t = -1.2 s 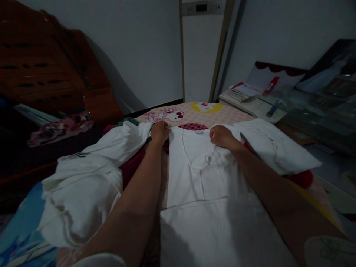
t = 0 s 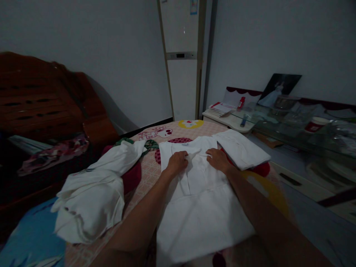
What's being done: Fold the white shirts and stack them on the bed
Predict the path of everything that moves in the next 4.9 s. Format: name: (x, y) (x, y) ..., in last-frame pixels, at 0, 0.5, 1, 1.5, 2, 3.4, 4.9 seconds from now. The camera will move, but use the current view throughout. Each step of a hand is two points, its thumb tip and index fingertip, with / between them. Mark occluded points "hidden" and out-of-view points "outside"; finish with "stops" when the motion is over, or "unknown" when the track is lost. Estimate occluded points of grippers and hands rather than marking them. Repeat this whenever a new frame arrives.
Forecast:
left hand: (184, 160)/(187, 156) (184, 159)/(186, 160) (188, 159)/(188, 160) (183, 160)/(188, 156) (188, 160)/(190, 153) (199, 169)/(200, 156) (198, 155)/(196, 150)
right hand: (209, 156)/(206, 154) (229, 144)/(223, 142) (194, 174)/(186, 171) (191, 175)/(188, 175) (191, 171)/(193, 175) (213, 150)/(216, 153) (203, 151)/(202, 152)

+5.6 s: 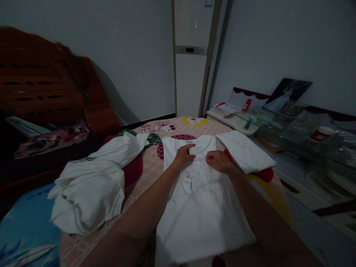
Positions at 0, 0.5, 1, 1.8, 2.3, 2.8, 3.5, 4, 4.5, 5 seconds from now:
right hand: (208, 161)/(207, 163) (210, 156)/(207, 156) (218, 162)/(222, 166) (219, 155)/(219, 158) (202, 147)/(201, 141) (205, 146)/(202, 143) (206, 158)/(202, 152) (195, 181)/(190, 183) (188, 180)/(191, 178) (193, 175)/(194, 174)

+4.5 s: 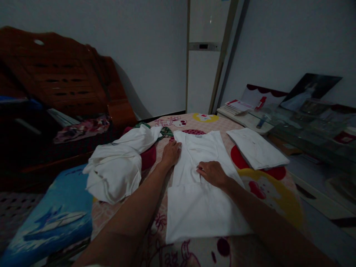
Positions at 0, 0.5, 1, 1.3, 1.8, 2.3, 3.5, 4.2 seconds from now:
white shirt: (206, 185) (206, 185) (207, 184) (206, 184) (206, 184) (206, 186) (205, 183) (209, 172)
left hand: (179, 150)/(181, 144) (180, 149)/(182, 142) (212, 170)/(216, 169) (217, 168)/(215, 169) (211, 167)/(213, 171) (214, 176)/(218, 181) (193, 193)/(192, 187) (193, 144)/(196, 144)
right hand: (197, 170)/(199, 169) (202, 166)/(203, 166) (228, 153)/(228, 156) (224, 159)/(224, 159) (224, 158)/(224, 159) (225, 157)/(225, 155) (220, 191)/(222, 183) (226, 148)/(222, 147)

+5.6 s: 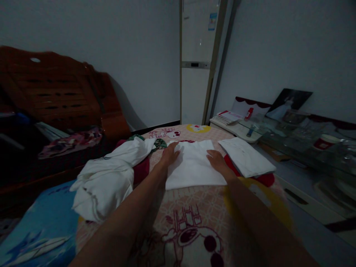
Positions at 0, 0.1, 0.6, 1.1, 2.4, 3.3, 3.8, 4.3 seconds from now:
left hand: (178, 152)/(179, 144) (170, 155)/(171, 149) (170, 155)/(168, 158) (169, 156)/(166, 159) (186, 165)/(185, 154) (173, 172)/(171, 160) (171, 175)/(169, 169) (174, 188)/(174, 167)
right hand: (208, 156)/(207, 151) (216, 157)/(214, 156) (216, 154)/(217, 157) (216, 155)/(218, 157) (200, 161)/(201, 153) (214, 173)/(214, 164) (223, 168)/(223, 171) (223, 168)/(226, 177)

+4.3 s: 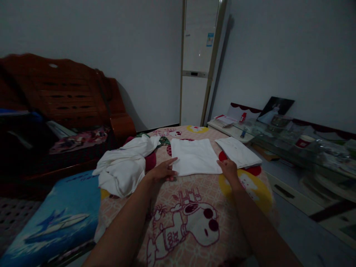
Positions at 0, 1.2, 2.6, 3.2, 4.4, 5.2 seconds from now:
left hand: (178, 174)/(177, 159) (183, 161)/(185, 154) (184, 155)/(182, 148) (182, 154)/(178, 147) (175, 144)/(172, 141) (172, 157)/(178, 154)
right hand: (218, 161)/(221, 168) (215, 162)/(213, 157) (208, 167)/(208, 160) (200, 150)/(202, 145) (206, 143)/(202, 141) (219, 158)/(213, 155)

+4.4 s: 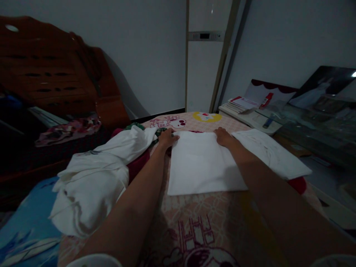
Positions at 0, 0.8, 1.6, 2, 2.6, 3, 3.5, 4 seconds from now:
white shirt: (202, 163) (207, 173) stops
left hand: (177, 137)/(174, 134) (171, 162)/(180, 157) (180, 175)/(186, 171) (185, 178)/(182, 181) (210, 172)/(207, 156) (206, 173)/(207, 159) stops
right hand: (219, 136)/(214, 134) (241, 164)/(232, 157) (242, 174)/(232, 168) (241, 176)/(233, 173) (216, 167)/(218, 152) (207, 173)/(208, 159) (208, 172)/(211, 158) (211, 171)/(218, 156)

